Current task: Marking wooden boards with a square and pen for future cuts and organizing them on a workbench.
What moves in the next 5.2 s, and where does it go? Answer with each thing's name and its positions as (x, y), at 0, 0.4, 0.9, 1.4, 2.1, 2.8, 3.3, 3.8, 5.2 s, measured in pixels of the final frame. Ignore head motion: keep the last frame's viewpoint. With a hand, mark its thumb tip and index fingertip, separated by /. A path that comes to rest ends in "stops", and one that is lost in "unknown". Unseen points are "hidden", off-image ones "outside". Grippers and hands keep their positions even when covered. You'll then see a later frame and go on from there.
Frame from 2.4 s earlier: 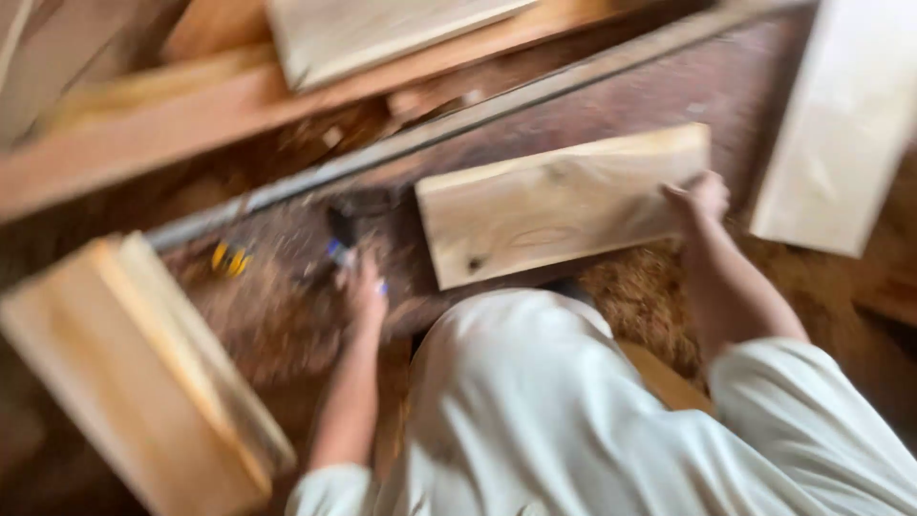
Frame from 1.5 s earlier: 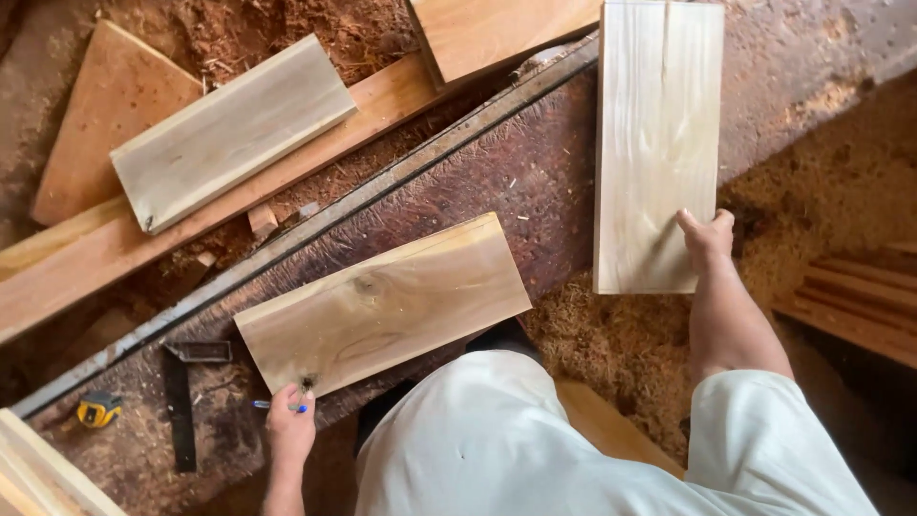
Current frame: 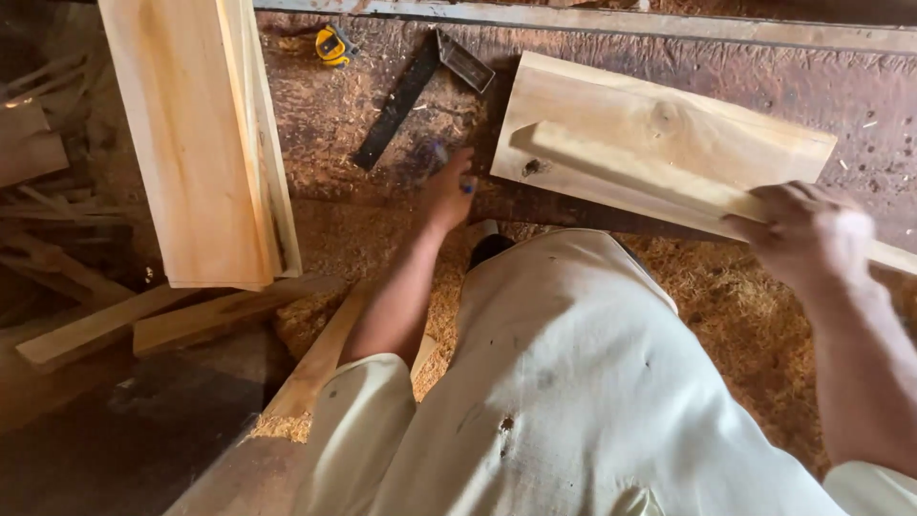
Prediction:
long pale wooden board: (724, 201) (693, 217) (719, 211) (701, 209) (681, 210) (684, 202) stops
blue ballpoint pen: (451, 169) (473, 149) (471, 136) (485, 139) (507, 143) (447, 168) (462, 177) (466, 174) (739, 269)
left hand: (471, 184)/(471, 149) (485, 171)/(505, 146) (507, 174)/(506, 142) (526, 182)/(529, 160) (530, 188)/(537, 166) (460, 158)/(452, 152) (479, 172)/(484, 167) (482, 168)/(487, 163) (767, 276)/(776, 257)
right hand: (728, 214)/(750, 194) (682, 227)/(708, 206) (690, 221)/(720, 200) outside/(889, 231) (865, 237)/(820, 226) (841, 268)/(791, 260) (661, 298)/(669, 291) (660, 312)/(672, 308) (714, 338)/(715, 334)

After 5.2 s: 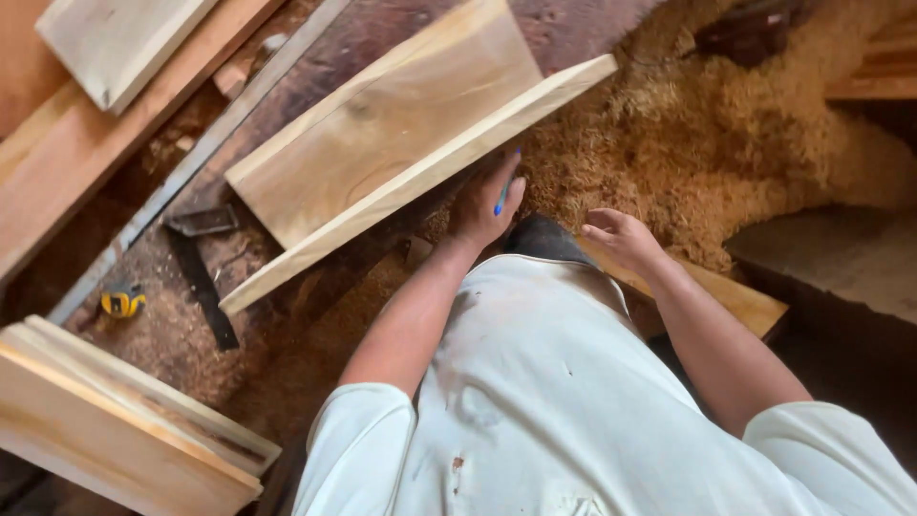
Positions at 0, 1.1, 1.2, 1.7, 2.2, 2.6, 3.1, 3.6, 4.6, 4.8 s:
long pale wooden board: (423, 183) (423, 183) (423, 183) (403, 153) outside (658, 33) stops
metal try square: (189, 258) (189, 258) (189, 258) (189, 258) (189, 258) (194, 257) (200, 238) (335, 222) (308, 222) (304, 221)
blue ballpoint pen: (503, 193) (551, 153) (557, 140) (428, 285) (339, 323) (200, 308) (153, 281) (327, 305) (317, 287) (310, 289)
left hand: (523, 180)/(520, 155) (556, 130)/(550, 117) (572, 127)/(569, 113) (444, 271)/(435, 262) (337, 310)/(340, 317) (214, 298)/(192, 295) (170, 276)/(169, 281) (327, 292)/(315, 285) (325, 277)/(309, 271) (319, 280)/(304, 274)
right hand: (579, 228)/(590, 215) (650, 216)/(656, 213) (634, 197)/(640, 189) (537, 83)/(540, 57) (768, 28)/(718, 31) (574, 123)/(590, 120) (280, 246)/(267, 192) (355, 302)/(350, 265) (326, 280)/(272, 266) (325, 279)/(273, 264)

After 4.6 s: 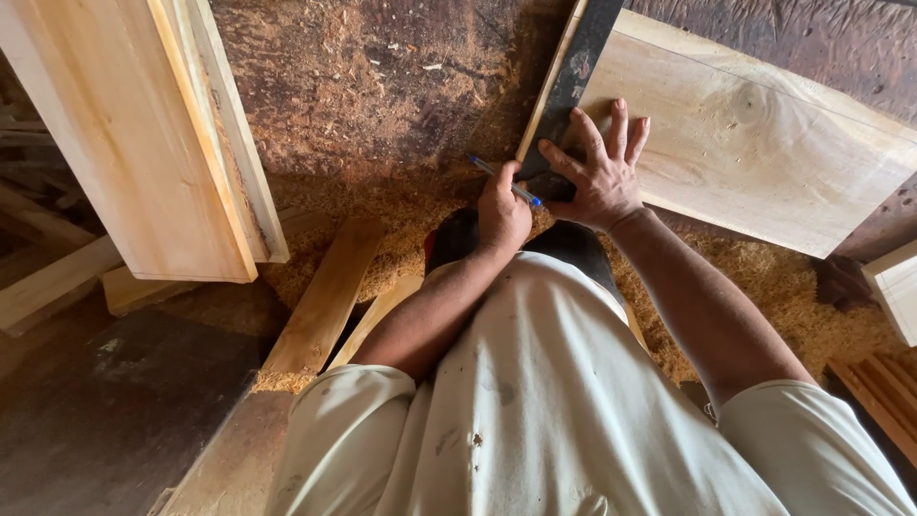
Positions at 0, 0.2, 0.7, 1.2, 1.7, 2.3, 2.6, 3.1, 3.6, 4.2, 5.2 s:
tan wooden board with dark knots: (724, 135) (724, 135) (724, 135) (724, 135) (724, 135) (724, 135) (724, 135) (757, 138) (764, 146) (775, 144) (775, 144)
metal try square: (559, 115) (560, 111) (567, 96) (567, 87) (572, 77) (610, 96) outside (592, 170) (555, 111) (824, 37) outside
blue ballpoint pen: (509, 183) (507, 181) (562, 12) (504, 191) (537, 119) (545, 137) outside (550, 215) (517, 170) (778, 67) outside
left hand: (524, 182)/(521, 164) (523, 183)/(519, 164) (578, 12)/outside (520, 198)/(517, 192) (553, 121)/(562, 91) (573, 133)/(564, 138) outside (571, 216)/(562, 216) (553, 164)/(545, 168) (847, 51)/(803, 72) outside
right hand: (547, 201)/(536, 147) (547, 200)/(537, 146) (553, 213)/(541, 137) (551, 210)/(540, 144) (543, 210)/(542, 143) (591, 234)/(625, 204) (676, 243)/(678, 243) (825, 168)/(840, 174) (676, 277)/(757, 218) (839, 71)/(868, 67) outside

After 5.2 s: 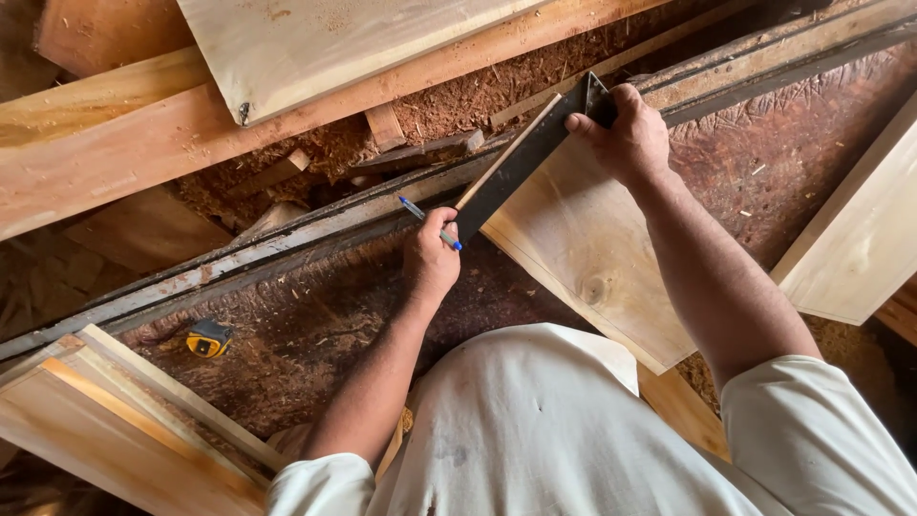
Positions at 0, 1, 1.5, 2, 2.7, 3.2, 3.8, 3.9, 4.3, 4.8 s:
tan wooden board with dark knots: (609, 244) (609, 244) (609, 244) (609, 244) (609, 244) (624, 242) (586, 289) (579, 298) (415, 448) (175, 451)
metal try square: (542, 143) (537, 138) (572, 107) (567, 107) (534, 141) (388, 234) (331, 340) (342, 349) stops
blue ballpoint pen: (430, 224) (410, 203) (542, 116) (510, 133) (410, 248) (378, 322) (349, 478) outside outside outside
left hand: (452, 227)/(456, 216) (441, 197)/(433, 195) (555, 115)/(563, 104) (531, 136)/(538, 116) (437, 251)/(434, 229) (389, 317)/(378, 303) (372, 486)/(358, 464) outside outside outside
right hand: (566, 115)/(608, 116) (498, 186)/(548, 132) (492, 201)/(548, 139) (491, 202)/(552, 130) (549, 153)/(598, 108) (590, 256)/(641, 213) unknown

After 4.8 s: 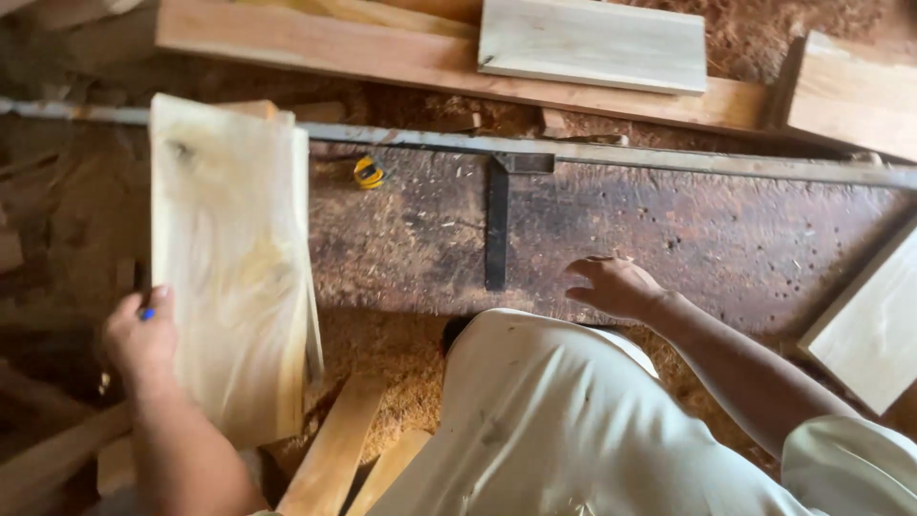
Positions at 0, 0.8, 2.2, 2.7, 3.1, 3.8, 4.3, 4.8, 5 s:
tan wooden board with dark knots: (229, 272) (532, 298) stops
long pale wooden board: (874, 322) (874, 322) (874, 322) (874, 322) outside outside outside (763, 300) (662, 289)
grey-beige board with corner knot: (592, 43) (592, 43) (675, 167) (638, 239) (615, 243) (656, 239) stops
metal try square: (499, 201) (481, 163) (445, 180) stops
blue ballpoint pen: (148, 310) (471, 178) (520, 178) (488, 263) (504, 282) (604, 280) (531, 309) (532, 276) (513, 284)
left hand: (164, 290)/(155, 298) (485, 182)/(490, 166) (541, 172)/(529, 180) (516, 271)/(498, 262) (530, 284)/(509, 276) (625, 293)/(613, 278) (555, 309)/(544, 299) (558, 293)/(541, 255) (540, 293)/(526, 267)
right hand: (570, 291)/(567, 273) (685, 163)/(683, 161) (813, 187)/(814, 217) (777, 280)/(774, 286) outside outside outside (791, 314)/(812, 302) (739, 316)/(748, 301)

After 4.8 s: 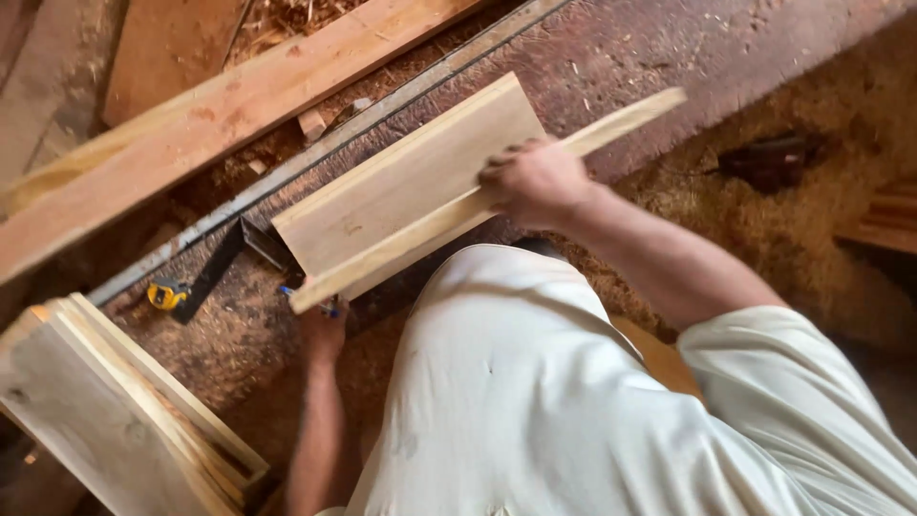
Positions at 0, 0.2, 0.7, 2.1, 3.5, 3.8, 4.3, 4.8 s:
long pale wooden board: (487, 201) (450, 225) (436, 232) (481, 207) (463, 220) (433, 219) (429, 218) (435, 224)
blue ballpoint pen: (309, 301) (316, 310) (305, 311) (304, 331) (296, 298) (300, 300) stops
left hand: (346, 297)/(310, 276) (347, 301)/(325, 285) (335, 302)/(318, 294) (306, 328)/(303, 317) (326, 299)/(316, 283) (326, 298)/(320, 295) (319, 312)/(320, 312) (324, 310)/(322, 287)
right hand: (490, 210)/(496, 188) (463, 235)/(459, 218) (446, 238)/(449, 232) (435, 259)/(423, 227) (406, 252)/(401, 234) (418, 240)/(417, 232) (420, 234)/(419, 237) (637, 120)/(631, 109)

